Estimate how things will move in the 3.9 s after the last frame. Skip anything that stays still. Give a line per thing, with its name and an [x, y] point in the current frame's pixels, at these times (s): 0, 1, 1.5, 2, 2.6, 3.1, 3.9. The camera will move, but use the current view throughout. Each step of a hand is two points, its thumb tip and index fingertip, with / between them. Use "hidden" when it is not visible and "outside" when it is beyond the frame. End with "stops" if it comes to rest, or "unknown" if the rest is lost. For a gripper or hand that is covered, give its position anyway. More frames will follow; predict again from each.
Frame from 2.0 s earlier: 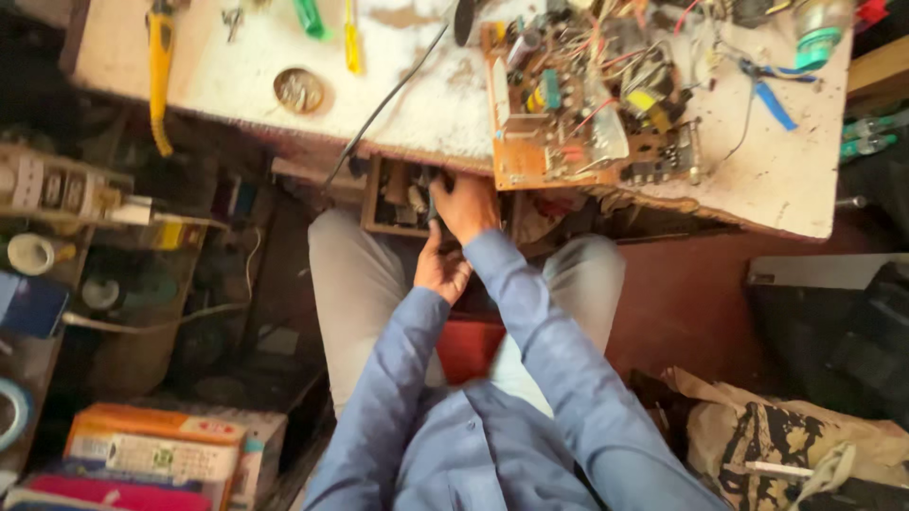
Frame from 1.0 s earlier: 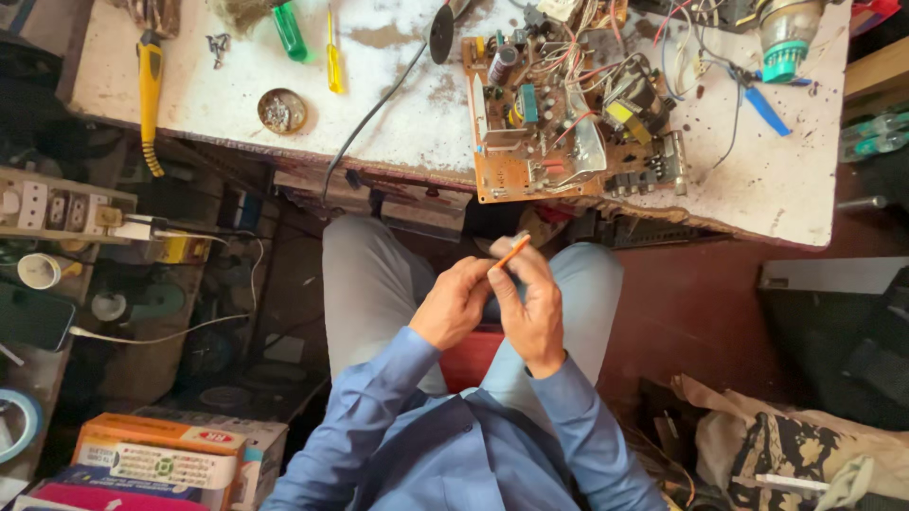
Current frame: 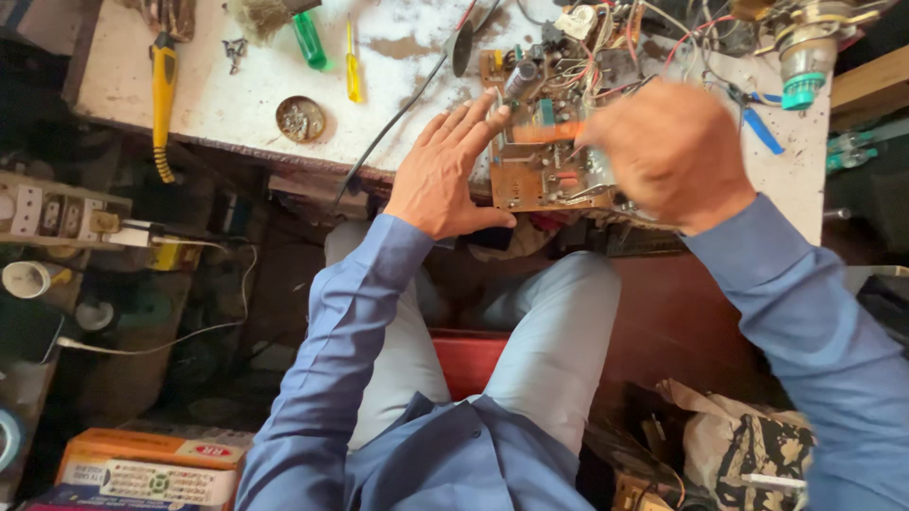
orange toothbrush: [561, 132] [552, 156] [529, 189] [536, 194] [532, 193] [556, 197] [566, 208]
right hand: [598, 134]/[593, 138] [577, 160]/[586, 153] [540, 205]/[540, 192] [553, 217]/[546, 200] [539, 221]/[538, 198] [556, 229]/[558, 204] [575, 224]/[577, 210]

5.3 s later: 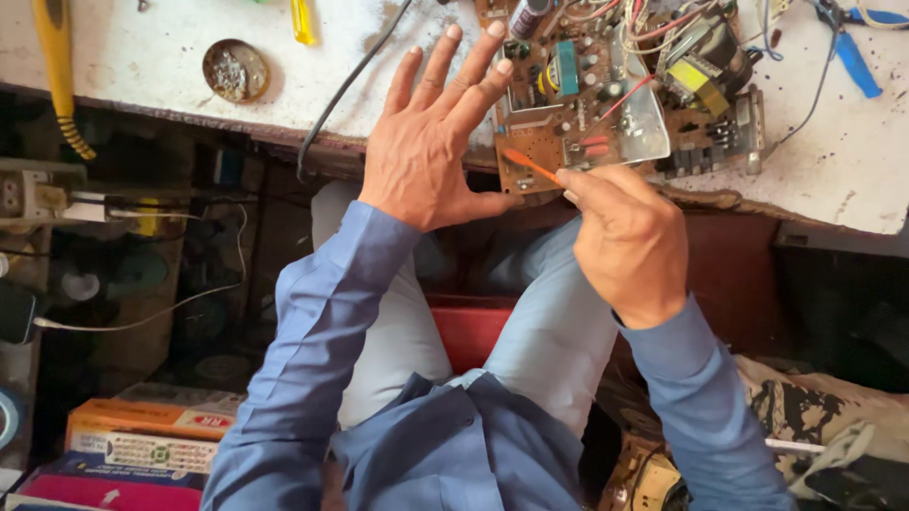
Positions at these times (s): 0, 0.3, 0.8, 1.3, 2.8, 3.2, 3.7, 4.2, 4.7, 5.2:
orange toothbrush: [550, 176] [617, 208] [546, 210] [556, 207] [561, 235] [555, 232] [547, 205] [553, 192] [619, 234] [580, 250]
left hand: [510, 199]/[504, 62] [518, 209]/[510, 59] [512, 213]/[517, 74] [513, 208]/[513, 77] [516, 181]/[509, 84] [511, 175]/[507, 85] [505, 171]/[506, 86] [485, 186]/[506, 73] [504, 219]/[504, 79] [521, 202]/[509, 180]
right hand: [589, 193]/[569, 172] [634, 228]/[635, 214] [544, 238]/[539, 226] [556, 222]/[554, 232] [566, 257]/[570, 243] [558, 245]/[564, 232] [561, 223]/[561, 209] [591, 208]/[569, 191] [635, 249]/[640, 239] [589, 267]/[596, 256]

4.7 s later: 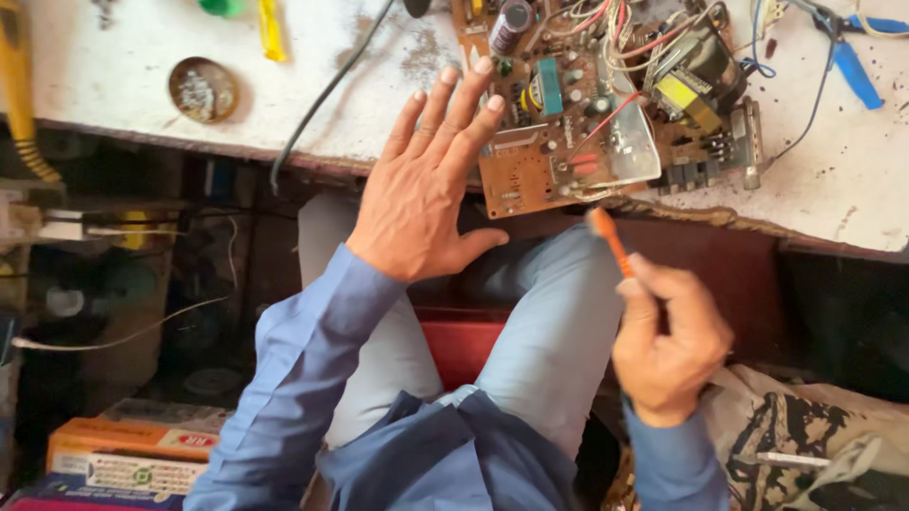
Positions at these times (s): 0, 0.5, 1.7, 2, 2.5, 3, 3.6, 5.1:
orange toothbrush: [621, 255] [581, 268] [593, 261] [600, 263] [627, 236] [775, 227] [812, 288] outside
black and yellow flyback transformer: [699, 82] [699, 82] [699, 82] [699, 82] [699, 82] [699, 82] hidden [780, 170]
left hand: [499, 240]/[495, 95] [516, 223]/[503, 200] [509, 212]/[492, 204] [515, 217]/[499, 202] [515, 219]/[489, 207] [561, 237]/[540, 219] [750, 104]/[800, 55] [722, 197]/[844, 78]
right hand: [638, 272]/[643, 262] [590, 286]/[597, 275] [592, 283]/[588, 281] [601, 279]/[608, 267] [630, 252]/[632, 245] [776, 260]/[781, 245] [805, 311]/[805, 299] [878, 230]/[871, 258]

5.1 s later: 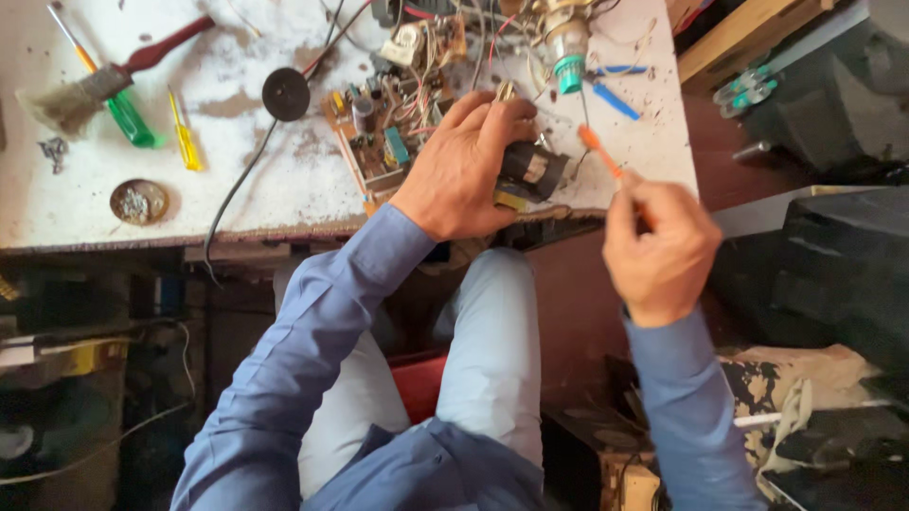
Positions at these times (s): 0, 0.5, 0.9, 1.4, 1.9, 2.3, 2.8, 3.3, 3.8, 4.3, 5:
orange toothbrush: [614, 168] [570, 205] [540, 257] [522, 282] [491, 249] [493, 257] [486, 278] [596, 229] [472, 234] [470, 263] [507, 232]
black and yellow flyback transformer: [525, 172] [519, 210] [482, 257] [432, 269] [433, 267] [423, 252] [423, 231] [428, 237] [438, 249] [438, 240] [440, 240]
left hand: [518, 201]/[525, 114] [499, 241]/[532, 137] [499, 317]/[424, 238] [449, 305]/[450, 259] [440, 303]/[449, 265] [430, 288]/[445, 253] [419, 251]/[448, 231] [449, 273]/[451, 234] [465, 282]/[426, 221] [473, 267]/[420, 214] [473, 273]/[421, 217]
right hand: [606, 194]/[613, 213] [559, 230]/[555, 203] [514, 273]/[515, 259] [524, 293]/[506, 283] [506, 266]/[511, 268] [503, 269]/[504, 261] [504, 255]/[514, 274] [603, 244]/[615, 241] [488, 242]/[496, 240] [478, 265]/[489, 266] [504, 255]/[512, 268]

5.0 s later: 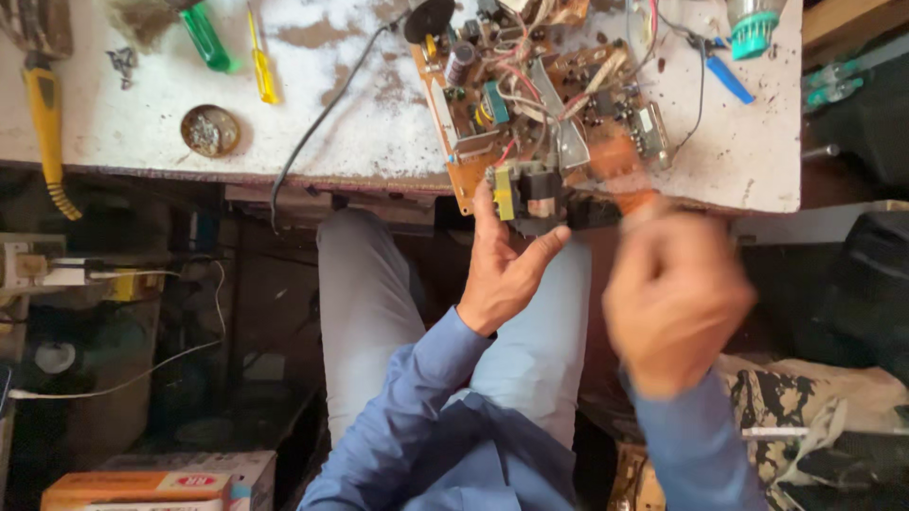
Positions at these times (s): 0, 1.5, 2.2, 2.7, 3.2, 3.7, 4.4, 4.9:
orange toothbrush: [632, 196] [680, 228] [626, 203] [639, 246] [612, 197] [601, 206] [607, 222] [645, 183]
black and yellow flyback transformer: [528, 196] [540, 180] [555, 176] [541, 173] [564, 161] [557, 153] [573, 166] [574, 170]
left hand: [561, 236]/[512, 168] [582, 220]/[535, 155] [595, 229]/[536, 150] [509, 165]/[568, 143] [527, 142]/[592, 137] [525, 128]/[593, 121] [541, 139]/[603, 130] [542, 149]/[597, 139]
right hand: [624, 221]/[630, 236] [681, 245]/[686, 243] [671, 222]/[667, 201] [647, 268]/[654, 253] [634, 204]/[647, 199] [606, 230]/[615, 224] [619, 247]/[626, 251] [646, 204]/[660, 209]

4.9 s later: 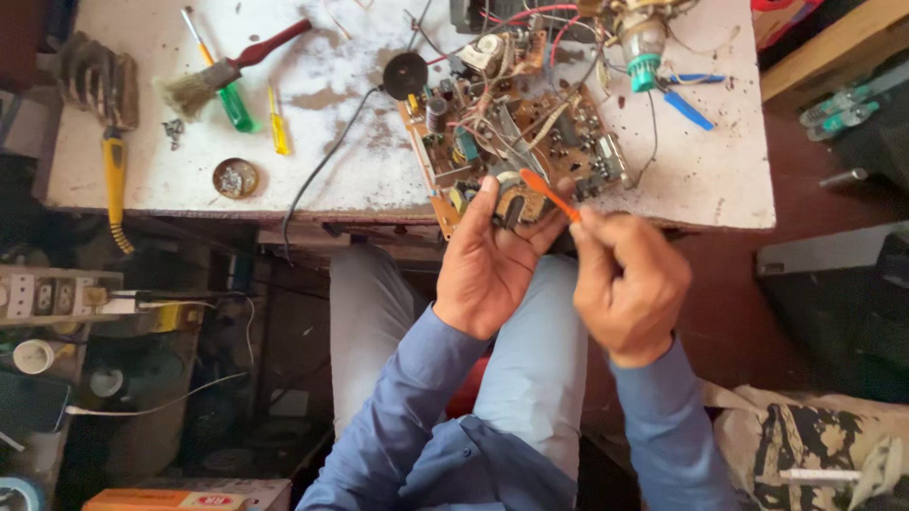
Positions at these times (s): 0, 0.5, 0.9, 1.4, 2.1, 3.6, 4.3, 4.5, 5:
orange toothbrush: [562, 206] [618, 204] [591, 215] [549, 208] [655, 234] [569, 188] [599, 173] [537, 196] [559, 214]
black and yellow flyback transformer: [511, 199] [508, 201] [514, 195] [509, 201] [505, 185] [491, 203] [486, 194] stops
left hand: [482, 183]/[529, 173] [488, 183]/[529, 176] [483, 181]/[532, 172] [491, 184]/[535, 181] [470, 167]/[531, 160] [469, 182]/[499, 181] [455, 173]/[512, 168] stops
right hand: [566, 223]/[577, 227] [616, 214]/[628, 229] [610, 223]/[620, 231] [575, 224]/[586, 221] [659, 249]/[666, 253] [526, 196]/[529, 186] [580, 207]/[583, 179] [545, 227]/[549, 209] [556, 236]/[560, 229]

